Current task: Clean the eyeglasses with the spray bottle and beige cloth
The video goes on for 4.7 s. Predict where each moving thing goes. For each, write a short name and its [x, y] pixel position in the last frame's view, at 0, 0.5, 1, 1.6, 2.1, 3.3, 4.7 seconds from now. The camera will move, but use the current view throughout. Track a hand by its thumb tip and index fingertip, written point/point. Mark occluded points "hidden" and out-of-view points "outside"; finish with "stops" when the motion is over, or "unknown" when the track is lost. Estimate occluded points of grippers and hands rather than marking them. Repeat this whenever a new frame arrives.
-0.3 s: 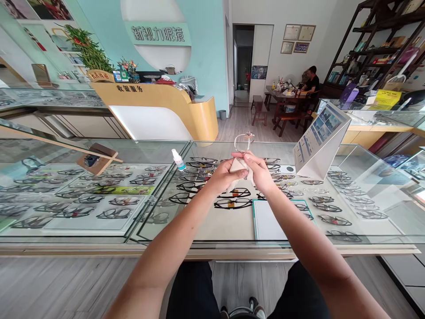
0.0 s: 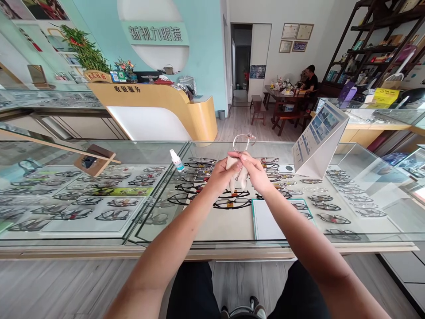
clear pink-framed eyeglasses: [242, 152] [250, 147] [251, 145] [241, 160] [240, 156] [245, 134] [246, 140]
beige cloth: [236, 169] [237, 167] [213, 158] [227, 166] [222, 165] [218, 150] [223, 156]
left hand: [243, 162]/[241, 165] [235, 154]/[239, 162] [226, 147]/[218, 158] [240, 166]/[233, 143] [236, 162]/[225, 143] [234, 147]/[214, 124] [238, 152]/[218, 131]
right hand: [240, 155]/[226, 159] [249, 149]/[238, 150] [254, 145]/[242, 153] [248, 163]/[245, 175] [252, 153]/[248, 158] [258, 148]/[272, 124] [257, 152]/[270, 129]

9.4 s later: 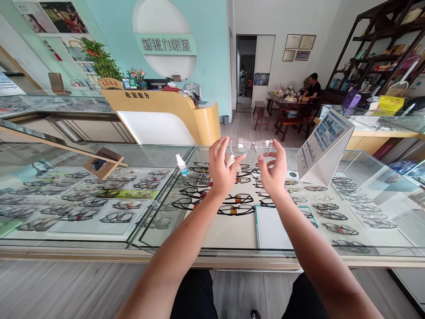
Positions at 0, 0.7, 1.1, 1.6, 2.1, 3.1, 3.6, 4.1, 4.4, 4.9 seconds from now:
left hand: [243, 156]/[228, 137] [241, 155]/[226, 138] [241, 155]/[225, 138] [242, 155]/[225, 138] [243, 157]/[222, 137] [239, 156]/[217, 136] [247, 159]/[227, 139] [245, 158]/[226, 140] [245, 160]/[225, 140] [245, 157]/[230, 140]
right hand: [260, 156]/[271, 139] [258, 157]/[273, 136] [258, 157]/[272, 137] [259, 157]/[272, 136] [258, 157]/[274, 135] [266, 158]/[271, 135] [275, 147]/[268, 142] [280, 148]/[272, 139] stops

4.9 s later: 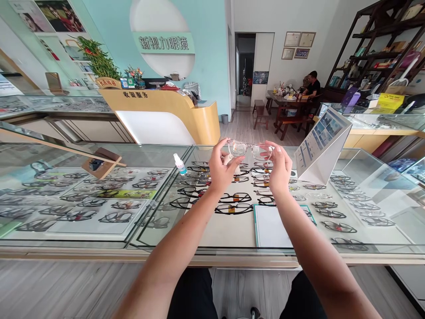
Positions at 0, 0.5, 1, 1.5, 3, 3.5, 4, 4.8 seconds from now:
clear pink-framed eyeglasses: [250, 150] [249, 150] [248, 152] [246, 153] [245, 150] [244, 160] [236, 185] [234, 187]
beige cloth: [227, 159] [229, 159] [232, 161] [233, 162] [234, 162] [230, 163] [233, 179] [232, 173]
left hand: [243, 156]/[228, 139] [244, 156]/[229, 138] [246, 159]/[234, 137] [248, 161]/[237, 137] [251, 156]/[247, 156] [241, 166]/[238, 167] [234, 187]/[232, 187] [233, 179]/[234, 177]
right hand: [277, 146]/[264, 144] [275, 147]/[264, 147] [260, 152]/[255, 150] [254, 154]/[250, 157] [251, 160]/[244, 155] [260, 153]/[273, 170] [259, 149]/[275, 169] [256, 152]/[272, 170]

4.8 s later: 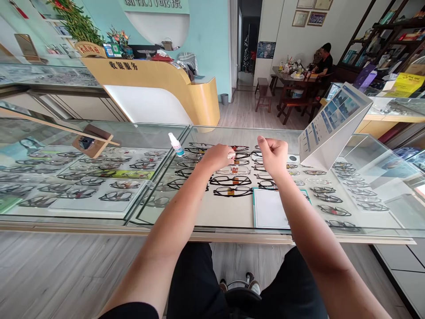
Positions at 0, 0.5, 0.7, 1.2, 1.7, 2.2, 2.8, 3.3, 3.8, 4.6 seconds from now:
dark-framed eyeglasses with pale arms: [236, 162] [235, 162] [236, 162] [247, 133] [246, 134] [245, 131] [254, 131] [252, 127] [227, 104] [255, 129]
beige cloth: [231, 156] [232, 157] [232, 156] [228, 149] [228, 149] [227, 146] [231, 147] [231, 147] [220, 144] [227, 143]
left hand: [232, 163]/[233, 161] [233, 162]/[233, 161] [233, 161]/[233, 161] [246, 137]/[239, 137] [248, 139]/[240, 138] [245, 139]/[238, 139] [251, 143]/[244, 144] [250, 140]/[244, 141] [231, 124]/[223, 128] [239, 130]/[237, 134]
right hand: [258, 134]/[274, 154] [255, 134]/[272, 154] [257, 135]/[273, 154] [249, 141]/[249, 144] [247, 142]/[248, 146] [271, 132]/[269, 132] [250, 139]/[259, 130] [263, 144]/[268, 123] [261, 139]/[264, 133] [246, 145]/[244, 141]

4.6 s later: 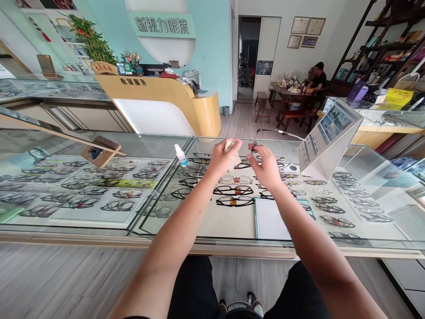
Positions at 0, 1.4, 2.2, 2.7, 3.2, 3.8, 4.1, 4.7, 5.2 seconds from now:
dark-framed eyeglasses with pale arms: [258, 142] [260, 144] [257, 143] [248, 153] [247, 154] [258, 144] stops
beige cloth: [232, 154] [195, 167] stops
small white spray bottle: [181, 155] [179, 146] [217, 147] [231, 151] [230, 151] [238, 154] [209, 139] [174, 147] [177, 152]
left hand: [242, 142]/[240, 145] [193, 147]/[182, 141] [209, 124]/[222, 153] [234, 137]/[236, 153] [232, 140]/[234, 153] [243, 148]/[239, 160] [214, 133]/[214, 140] [184, 144]/[180, 143] [185, 144]/[180, 147]
right hand: [249, 155]/[247, 151] [250, 154]/[248, 152] [248, 152]/[245, 152] [242, 158]/[236, 162] [241, 158]/[236, 163] [254, 146]/[247, 148] [255, 146]/[248, 147] [255, 148]/[249, 151] [255, 148]/[248, 151]

